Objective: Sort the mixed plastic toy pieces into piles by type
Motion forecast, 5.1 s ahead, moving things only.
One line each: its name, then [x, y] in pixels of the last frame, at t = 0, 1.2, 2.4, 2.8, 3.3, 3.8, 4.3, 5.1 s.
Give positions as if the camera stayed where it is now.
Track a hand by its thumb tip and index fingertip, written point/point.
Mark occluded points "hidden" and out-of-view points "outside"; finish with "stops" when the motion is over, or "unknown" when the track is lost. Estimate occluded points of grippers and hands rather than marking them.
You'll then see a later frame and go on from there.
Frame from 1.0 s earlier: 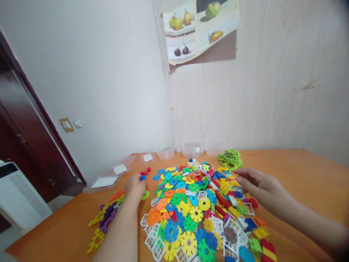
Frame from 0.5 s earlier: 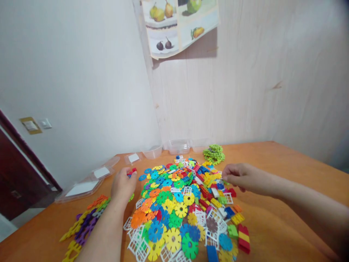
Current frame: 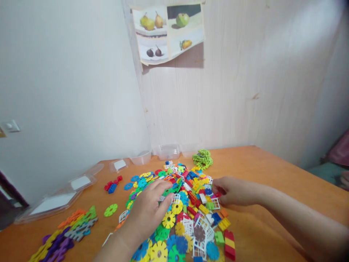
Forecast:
red and yellow joined block: [230, 248] [230, 248] [230, 248] [230, 248] [214, 228] [224, 230] [214, 225] [184, 204]
red interlocking block: [229, 236] [229, 236] [229, 236] [226, 231] [223, 224] [221, 219] [221, 220] [192, 203]
small red block: [216, 191] [127, 182] hidden hidden hidden hidden hidden hidden
left hand: [172, 195]/[174, 188] [133, 182]/[133, 180] unknown
right hand: [224, 202]/[221, 197] [199, 190]/[198, 194] [202, 190]/[207, 197] [230, 240]/[222, 215] [220, 231]/[203, 201] [232, 225]/[220, 217] [228, 225]/[224, 222] [190, 212]/[190, 210]

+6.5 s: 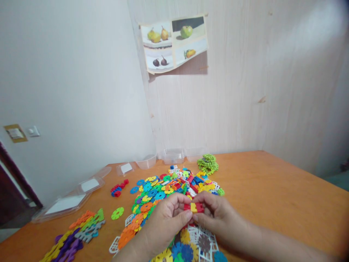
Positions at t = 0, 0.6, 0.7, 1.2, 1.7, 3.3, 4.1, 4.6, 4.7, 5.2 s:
red and yellow joined block: [190, 207] [184, 206] [185, 208] [182, 211] [146, 182] [131, 198] [132, 195] [129, 188] stops
red interlocking block: [200, 207] [198, 204] [197, 205] [194, 213] [138, 186] hidden hidden hidden hidden hidden
left hand: [194, 214]/[192, 206] [191, 211]/[191, 204] [192, 211]/[190, 206] [196, 214]/[196, 212] [152, 184]/[152, 182] [119, 193]/[118, 193] [128, 198]/[126, 197] [128, 192]/[128, 188] [135, 196]/[136, 191] [119, 194]/[119, 193]
right hand: [190, 219]/[193, 212] [191, 214]/[194, 207] [192, 214]/[194, 207] [191, 225]/[185, 216] [205, 198]/[199, 187] [213, 185]/[210, 184] stops

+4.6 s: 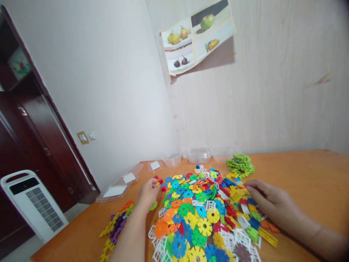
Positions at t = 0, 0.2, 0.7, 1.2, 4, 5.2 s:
left hand: [158, 186]/[158, 183] [165, 190]/[165, 186] [151, 187]/[151, 186] [161, 181]/[161, 179] unknown

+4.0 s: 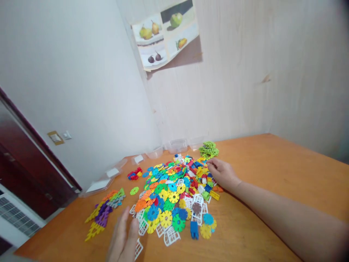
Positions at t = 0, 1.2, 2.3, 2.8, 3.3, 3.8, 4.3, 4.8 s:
right hand: [208, 165]/[206, 167] [205, 167]/[205, 170] [179, 173]/[175, 176] [177, 169]/[174, 172] [179, 161]/[176, 164] [181, 162]/[179, 166] [182, 167]/[180, 171] [177, 166]/[175, 166]

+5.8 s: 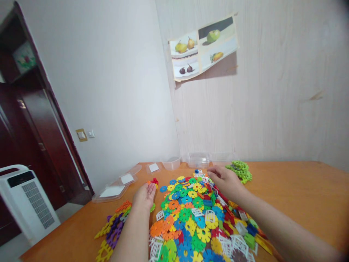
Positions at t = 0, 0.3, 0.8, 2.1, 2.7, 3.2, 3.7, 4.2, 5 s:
left hand: [148, 183]/[149, 180] [149, 183]/[149, 179] [184, 183]/[186, 183] [160, 180]/[160, 179] [155, 181]/[157, 180] [172, 181]/[174, 187] [176, 182]/[176, 189] [197, 193]/[199, 188] [157, 179]/[155, 181]
right hand: [209, 173]/[206, 175] [210, 176]/[209, 181] [204, 194]/[205, 197] [204, 182]/[203, 187] [207, 179]/[209, 186] [208, 181]/[210, 188] [210, 203]/[209, 196] [209, 201]/[210, 202] [209, 194]/[212, 197]

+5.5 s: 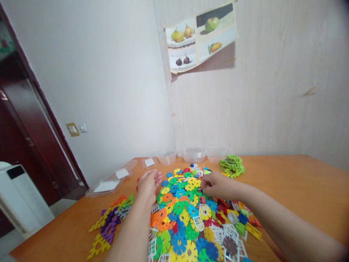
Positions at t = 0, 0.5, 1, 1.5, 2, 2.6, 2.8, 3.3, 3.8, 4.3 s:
small red block: hidden [198, 181] [193, 178] [154, 173] hidden hidden hidden hidden hidden hidden
small red block: hidden hidden hidden hidden hidden hidden hidden [213, 178] [210, 179] [194, 181]
left hand: [157, 171]/[157, 171] [193, 180]/[192, 184] [197, 184]/[195, 181] [156, 173]/[156, 173] unknown
right hand: [206, 192]/[206, 193] [201, 188]/[200, 186] [196, 184]/[193, 181] [196, 179]/[192, 175] [201, 171]/[198, 166] [210, 163]/[206, 161] [215, 166]/[211, 164] [218, 185]/[212, 183] [213, 184]/[213, 182] [197, 184]/[195, 178]

